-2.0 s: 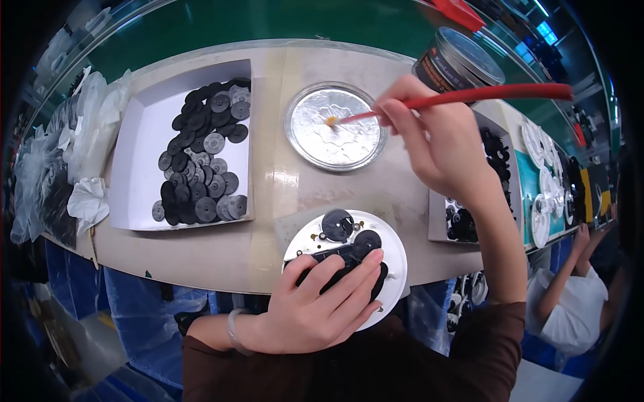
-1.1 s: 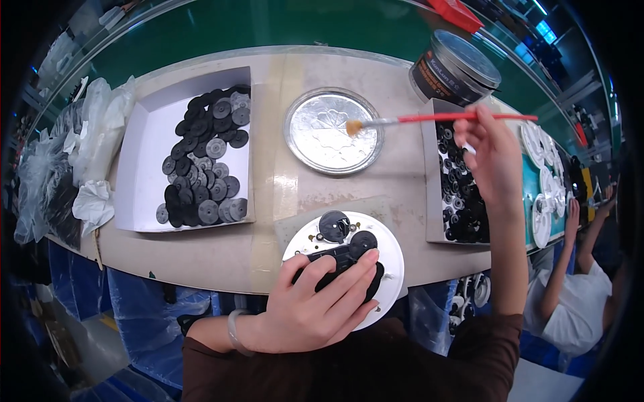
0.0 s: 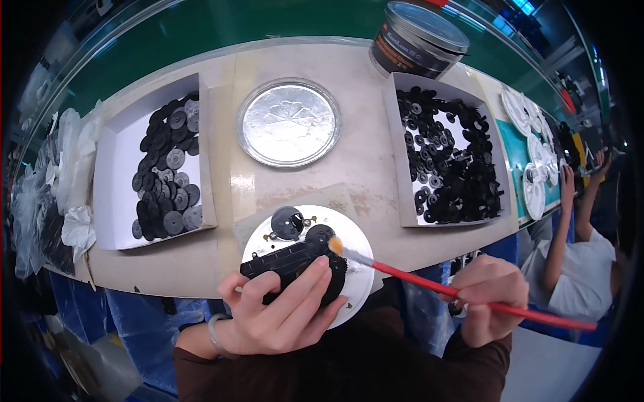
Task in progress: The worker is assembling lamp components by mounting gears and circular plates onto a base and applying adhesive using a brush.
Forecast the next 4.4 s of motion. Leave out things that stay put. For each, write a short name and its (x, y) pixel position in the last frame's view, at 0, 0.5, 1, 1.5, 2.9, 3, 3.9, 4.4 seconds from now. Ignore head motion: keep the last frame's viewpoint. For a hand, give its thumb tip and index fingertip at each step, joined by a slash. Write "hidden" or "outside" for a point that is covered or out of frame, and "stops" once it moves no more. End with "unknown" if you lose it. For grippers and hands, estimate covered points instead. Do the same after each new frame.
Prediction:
red-handled brush: (453, 291) (474, 279) (473, 279) (489, 236) (384, 138) stops
white round base with black housing: (307, 267) (307, 267) (307, 267) (307, 267) (223, 29) (210, 29) (165, 42) (165, 42)
left hand: (327, 296)/(317, 277) (330, 297)/(318, 277) (329, 298)/(317, 278) (330, 294)/(321, 277) (233, 21)/(227, 21) (227, 16)/(221, 16) (118, 176)/(132, 205) (158, 155)/(161, 186)
right hand: (458, 298)/(466, 293) (499, 281)/(489, 270) (493, 275)/(486, 270) (525, 243)/(514, 230) (517, 256)/(509, 257) (500, 260)/(494, 262) (404, 257)/(406, 252) (409, 278)/(411, 277)

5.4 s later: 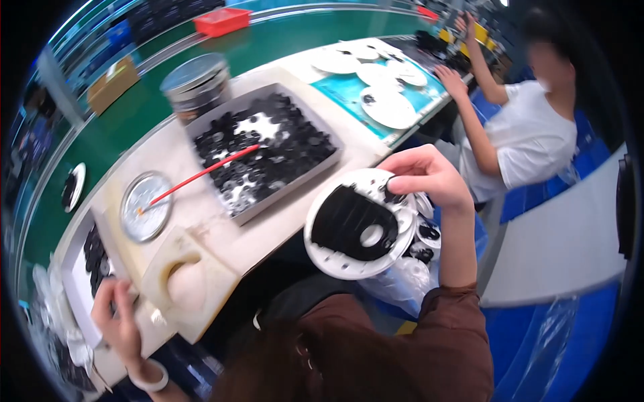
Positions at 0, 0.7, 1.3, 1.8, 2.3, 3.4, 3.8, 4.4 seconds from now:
white round base with black housing: (360, 223) (186, 286) (187, 277) (196, 288) (186, 282) stops
left hand: (122, 284)/(127, 286) (177, 308)/(165, 296) (215, 287)/(194, 282) (223, 296)/(202, 293) (219, 287)/(200, 286) (219, 290)/(178, 275) (215, 291)/(183, 264) (214, 292)/(185, 262)
right hand: (394, 189)/(377, 177) (206, 243)/(191, 224) (202, 235)/(184, 225) (209, 244)/(194, 239) (124, 269)/(118, 263) (173, 242)/(185, 239) (185, 251)/(201, 252) (186, 247)/(197, 246)

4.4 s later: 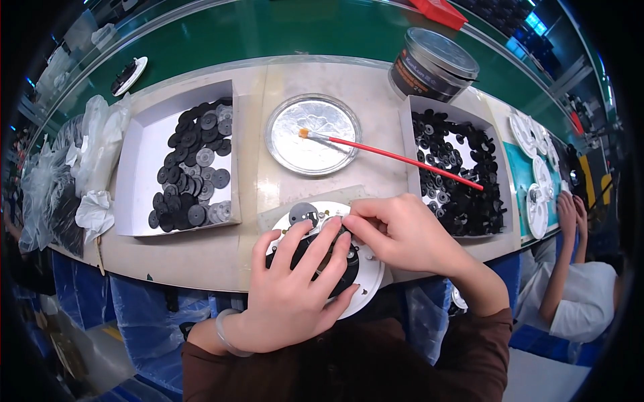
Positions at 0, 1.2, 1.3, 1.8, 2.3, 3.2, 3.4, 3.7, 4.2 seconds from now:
small black gear: hidden hidden hidden hidden hidden hidden hidden (481, 151) (405, 241)
left hand: (345, 286)/(341, 242) (345, 286)/(335, 240) (346, 286)/(336, 238) (399, 304)/(406, 289) (351, 321)/(390, 333) (254, 244)/(268, 272) (260, 250)/(275, 274) (307, 274)/(307, 273) (341, 288)/(333, 261)
right hand: (350, 224)/(357, 227) (435, 168)/(377, 147) (441, 175)/(380, 151) (435, 253)/(348, 232) (458, 303)/(401, 226) (465, 172)/(464, 163) (464, 169)/(465, 164) (486, 149)/(485, 145) (408, 238)/(385, 208)

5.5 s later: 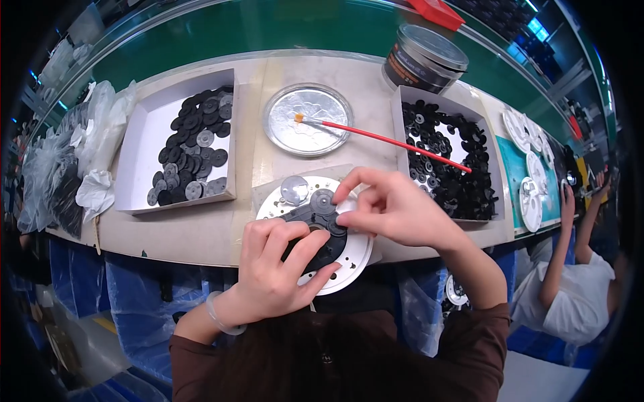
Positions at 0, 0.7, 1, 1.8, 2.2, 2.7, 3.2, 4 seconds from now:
small black gear: hidden (416, 193) (410, 203) (346, 213) (346, 213) (337, 219) hidden hidden
left hand: (325, 264)/(324, 236) (327, 260)/(330, 226) (326, 262)/(334, 229) (332, 264)/(335, 231) (335, 266)/(334, 233) (335, 266)/(337, 234) (331, 264)/(332, 236) (329, 262)/(334, 225)
right hand: (348, 213)/(349, 206) (421, 198)/(422, 185) (415, 202)/(408, 194) (351, 215)/(355, 223) (351, 216)/(356, 224) (335, 218)/(357, 229) (370, 187)/(387, 223) (456, 155)/(461, 149)

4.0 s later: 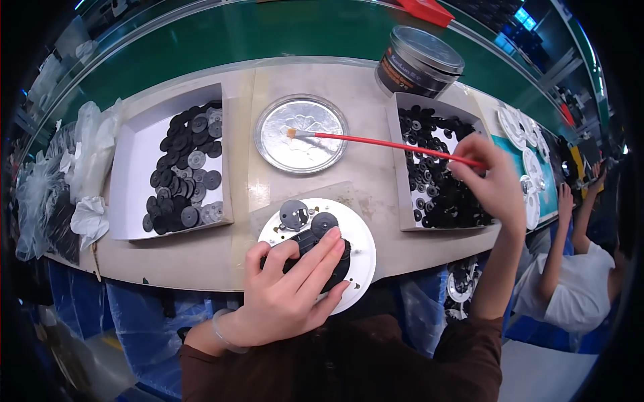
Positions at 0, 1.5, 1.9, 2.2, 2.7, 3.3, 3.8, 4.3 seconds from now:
red-handled brush: (390, 144) (406, 71) (445, 144) (485, 213) (442, 279) (457, 261) (461, 227) (461, 220)
left hand: (332, 281)/(335, 246) (332, 281)/(338, 247) (333, 281)/(333, 247) (330, 281)/(328, 254) (332, 281)/(323, 258) stops
right hand: (455, 164)/(460, 157) (368, 77)/(367, 78) (477, 118)/(457, 125) (510, 214)/(497, 206) (417, 283)/(423, 271) (435, 264)/(438, 258) (445, 231)/(444, 224) (453, 215)/(448, 216)

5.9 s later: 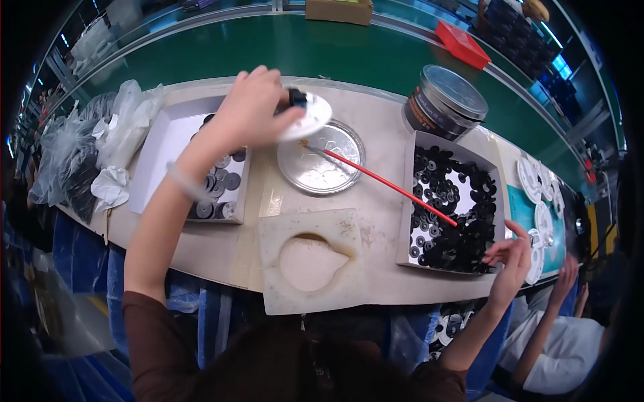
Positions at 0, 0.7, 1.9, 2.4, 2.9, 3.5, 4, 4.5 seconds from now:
white round base with black housing: (297, 114) (272, 55) (234, 50) stops
white round base with black housing: hidden hidden (443, 335) (417, 265) (312, 265) (313, 270) stops
left hand: (298, 116)/(279, 112) (294, 34)/(283, 35) (283, 250)/(285, 248) (307, 239)/(304, 218) (325, 289)/(308, 268) (338, 295)/(317, 282) (340, 296)/(319, 283) (340, 299)/(322, 284)
right hand: (523, 237)/(508, 221) (526, 323)/(523, 315) (459, 332)/(455, 337) (450, 300)/(455, 261) (383, 258)/(381, 246) (354, 243)/(346, 224) (249, 180)/(242, 166) (242, 182)/(238, 176)

